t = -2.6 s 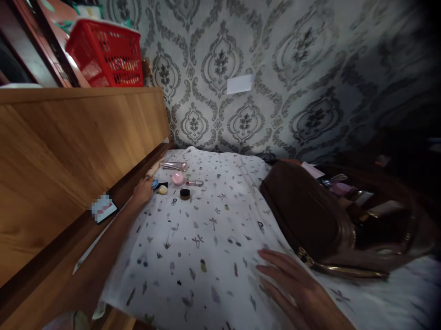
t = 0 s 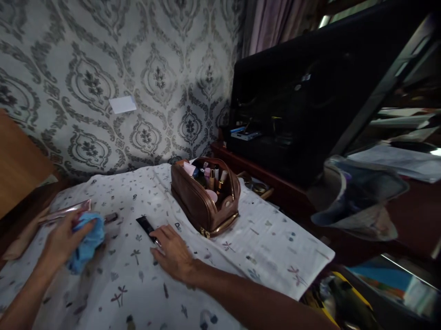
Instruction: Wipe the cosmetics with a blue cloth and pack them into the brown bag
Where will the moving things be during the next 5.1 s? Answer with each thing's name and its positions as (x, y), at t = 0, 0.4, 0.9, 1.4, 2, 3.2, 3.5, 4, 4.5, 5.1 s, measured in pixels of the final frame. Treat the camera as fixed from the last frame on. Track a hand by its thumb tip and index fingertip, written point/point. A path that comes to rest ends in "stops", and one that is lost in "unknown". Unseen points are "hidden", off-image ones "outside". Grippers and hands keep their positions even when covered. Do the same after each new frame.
blue cloth: (87, 240) (141, 278) (134, 284) (130, 287) (131, 274) (136, 293) (137, 298) (146, 287) (194, 264) (186, 193)
black cosmetic tube: (149, 230) (157, 225) stops
round pink jar: hidden hidden (147, 260) (149, 261) (146, 255) (140, 252) (143, 250) (153, 238) (194, 249) (242, 215)
left hand: (94, 219)/(88, 213) (143, 259)/(141, 240) (132, 256)/(134, 252) (126, 255)/(131, 251) (146, 283)/(136, 239) unknown
right hand: (151, 252)/(147, 237) (147, 270)/(138, 242) (138, 291)/(134, 246) (143, 279)/(130, 249) (133, 280)/(132, 248) (134, 281)/(140, 240) (136, 278)/(143, 238) (152, 265)/(159, 223) (217, 270)/(211, 218) (253, 225)/(254, 191)

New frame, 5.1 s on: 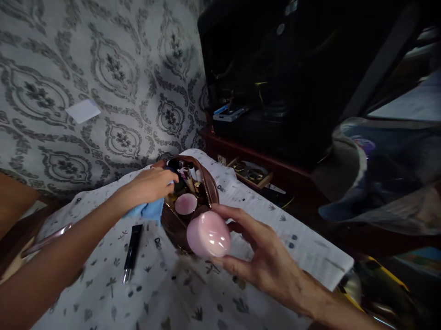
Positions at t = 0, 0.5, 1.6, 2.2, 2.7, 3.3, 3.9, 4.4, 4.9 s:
round pink jar: (208, 235) (224, 219) (186, 193) (169, 192) hidden hidden hidden hidden hidden
jar with dark green lid: hidden hidden hidden hidden hidden hidden (179, 188) (174, 180) (182, 195)
right hand: (212, 258)/(211, 207) (230, 236)/(229, 194) (190, 203)/(188, 191) (175, 196)/(176, 191) (174, 186)/(171, 185) (178, 194)/(176, 193) (190, 207)/(192, 214) (180, 224)/(194, 225) (181, 223)/(196, 228)

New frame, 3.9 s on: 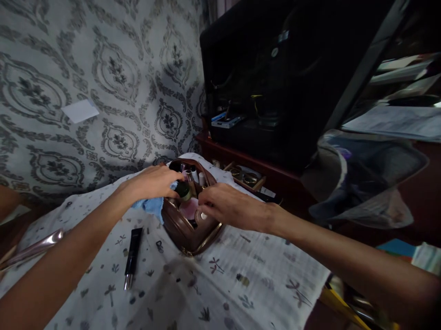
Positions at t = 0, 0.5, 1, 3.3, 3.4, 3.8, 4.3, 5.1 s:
blue cloth: (151, 205) (152, 205) (157, 208) outside outside (33, 315) (63, 304) (56, 309)
small black-lidded jar: (60, 285) (60, 285) (60, 285) (60, 285) (60, 285) (60, 285) (56, 293) (67, 295)
jar with dark green lid: (183, 190) (178, 182) (186, 197) (179, 199) (179, 199) hidden hidden hidden
left hand: (176, 194)/(182, 183) (174, 188)/(177, 173) (179, 193)/(181, 184) outside/(131, 315) outside/(116, 327) (23, 309)/(38, 284) (60, 292)/(64, 276) (41, 289)/(50, 290)
right hand: (198, 207)/(199, 214) (188, 224)/(201, 225) (189, 223)/(203, 228) unknown

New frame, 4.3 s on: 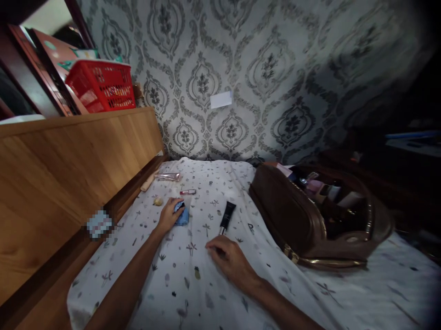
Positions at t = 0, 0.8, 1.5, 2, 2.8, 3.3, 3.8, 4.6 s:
blue cloth: (181, 214) (177, 214) (152, 199) (159, 199) (169, 219) (182, 222) (189, 227) (201, 238)
small yellow jar: (158, 201) (160, 200) (154, 201) (159, 202) (176, 218) (193, 234) (193, 234) (212, 237)
small black-lidded jar: (179, 206) (186, 212) stops
left hand: (182, 207)/(184, 200) (176, 198)/(177, 203) (150, 188)/(150, 183) (159, 190)/(159, 187) (173, 211)/(169, 216) (183, 216)/(184, 209) unknown
right hand: (211, 249)/(205, 252) (209, 249)/(206, 256) (210, 248)/(207, 256) (210, 249)/(207, 257) (210, 252)/(206, 257) (211, 251)/(204, 245) (211, 251)/(204, 249) (209, 250)/(208, 231)

